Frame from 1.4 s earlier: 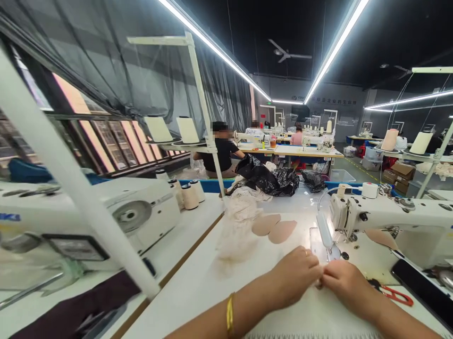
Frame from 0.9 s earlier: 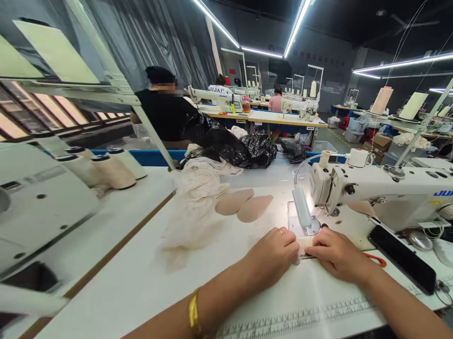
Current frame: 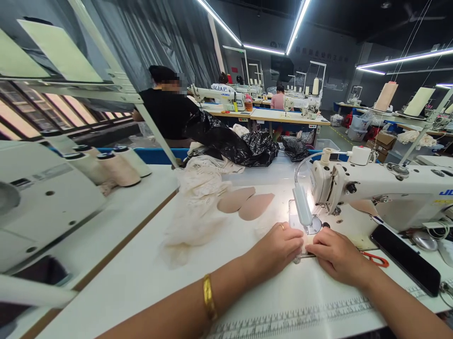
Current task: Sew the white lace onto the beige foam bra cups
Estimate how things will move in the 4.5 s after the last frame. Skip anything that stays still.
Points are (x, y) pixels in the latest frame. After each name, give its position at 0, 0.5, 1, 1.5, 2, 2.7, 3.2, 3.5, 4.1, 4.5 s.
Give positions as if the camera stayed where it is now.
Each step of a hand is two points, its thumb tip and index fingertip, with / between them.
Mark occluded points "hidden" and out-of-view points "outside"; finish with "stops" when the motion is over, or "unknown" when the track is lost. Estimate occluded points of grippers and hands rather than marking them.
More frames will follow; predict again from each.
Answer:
beige foam bra cup with white lace: (305, 245) (304, 234) (296, 222) (287, 214) (294, 267) (301, 284) (305, 283) (308, 282) (308, 288) (312, 264)
left hand: (301, 245)/(297, 255) (305, 234)/(301, 241) (306, 230)/(305, 234) (301, 224)/(302, 233) (270, 294)/(278, 292) (286, 258)/(286, 257) (286, 258)/(293, 258) (291, 267)/(291, 256) (315, 311)/(320, 293) (296, 270)/(295, 280)
right hand: (320, 251)/(308, 257) (322, 241)/(311, 244) (321, 238)/(310, 240) (317, 236)/(311, 236) (305, 261)/(309, 235) (323, 308)/(334, 268) (326, 298)/(335, 257) (329, 296)/(337, 254) (327, 302)/(329, 255) (319, 237)/(312, 249)

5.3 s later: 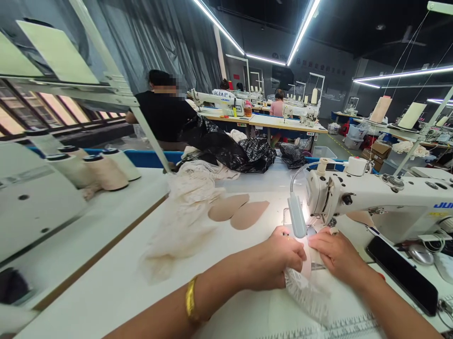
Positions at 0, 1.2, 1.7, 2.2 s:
beige foam bra cup with white lace: (305, 266) (302, 252) (308, 245) (306, 240)
right hand: (320, 246)/(306, 249) (321, 260)/(315, 273) (329, 244)/(319, 242) (330, 242)/(318, 235)

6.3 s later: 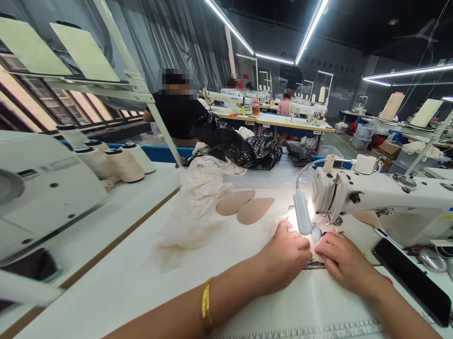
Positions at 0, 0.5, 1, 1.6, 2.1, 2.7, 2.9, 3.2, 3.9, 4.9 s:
beige foam bra cup with white lace: (304, 239) (298, 224) (295, 208) stops
sheer white lace piece: (178, 245) (178, 245) (178, 245) (279, 308) (295, 316) (265, 301) (261, 292) (261, 291) (281, 303) (281, 237)
beige teardrop foam bra cup: (254, 210) (254, 210) (254, 210) (254, 210) (254, 210) (254, 210) (254, 210) (255, 233) outside (293, 252)
left hand: (299, 257)/(298, 266) (300, 234)/(300, 243) (236, 261)/(242, 245) (265, 312)/(277, 280) (286, 285)/(277, 294) (265, 229)/(266, 228) (263, 216)/(263, 215) unknown
right hand: (330, 255)/(318, 259) (325, 246)/(313, 244) (335, 239)/(329, 236) (285, 285)/(285, 260) (300, 276)/(299, 283) (293, 248)/(296, 256) (293, 245)/(294, 252) (288, 245)/(289, 252) (294, 272)/(295, 257) (318, 252)/(306, 256)

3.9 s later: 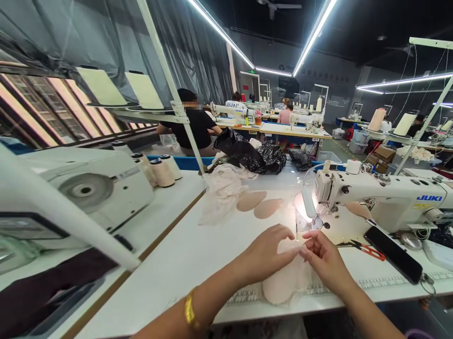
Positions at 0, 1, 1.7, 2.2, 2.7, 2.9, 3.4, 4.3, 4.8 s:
sheer white lace piece: (294, 266) (289, 226) (289, 224) (291, 217) (290, 212) (291, 211) (291, 208) (279, 245) (285, 250)
beige teardrop foam bra cup: (285, 278) (301, 234) (302, 232) (303, 225) (300, 217) (301, 217) (299, 214) (287, 258) (292, 261)
left hand: (296, 254)/(295, 245) (297, 239)/(296, 245) (305, 238)/(299, 248) (308, 232)/(304, 237) (312, 226)/(310, 230) (313, 226)/(308, 231) (308, 223)/(304, 228) (284, 237)/(283, 235) (297, 245)/(297, 237)
right hand: (301, 249)/(302, 240) (320, 239)/(309, 242) (322, 240)/(310, 241) (320, 236)/(311, 235) (322, 236)/(314, 238) (324, 237)/(315, 239) (323, 235)/(313, 235) (301, 264)/(301, 249) (308, 253)/(306, 239)

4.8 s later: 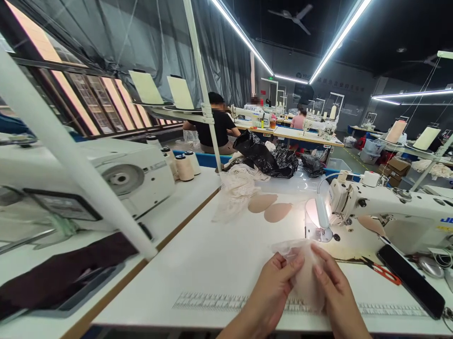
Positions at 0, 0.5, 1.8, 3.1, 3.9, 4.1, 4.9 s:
sheer white lace piece: (295, 259) (306, 255) (323, 297) (325, 279) (323, 270) (323, 266) (322, 251)
beige teardrop foam bra cup: (305, 273) (315, 267) (325, 278) (321, 255) (319, 248) (321, 245) (318, 238)
left hand: (308, 256)/(307, 247) (304, 245)/(306, 246) (308, 303)/(311, 305) (298, 260)/(303, 266) unknown
right hand: (318, 266)/(315, 249) (322, 262)/(327, 242) unknown

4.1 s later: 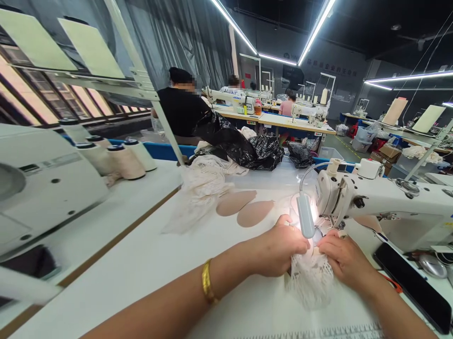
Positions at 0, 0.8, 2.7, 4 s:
sheer white lace piece: (312, 275) (311, 257) (305, 237) (306, 236)
beige teardrop foam bra cup: (310, 249) (306, 241) (302, 236) (303, 237)
left hand: (286, 257)/(298, 263) (296, 245)/(305, 252) (294, 239)/(298, 249) (291, 241)/(301, 246)
right hand: (331, 251)/(319, 257) (336, 240)/(324, 236) unknown

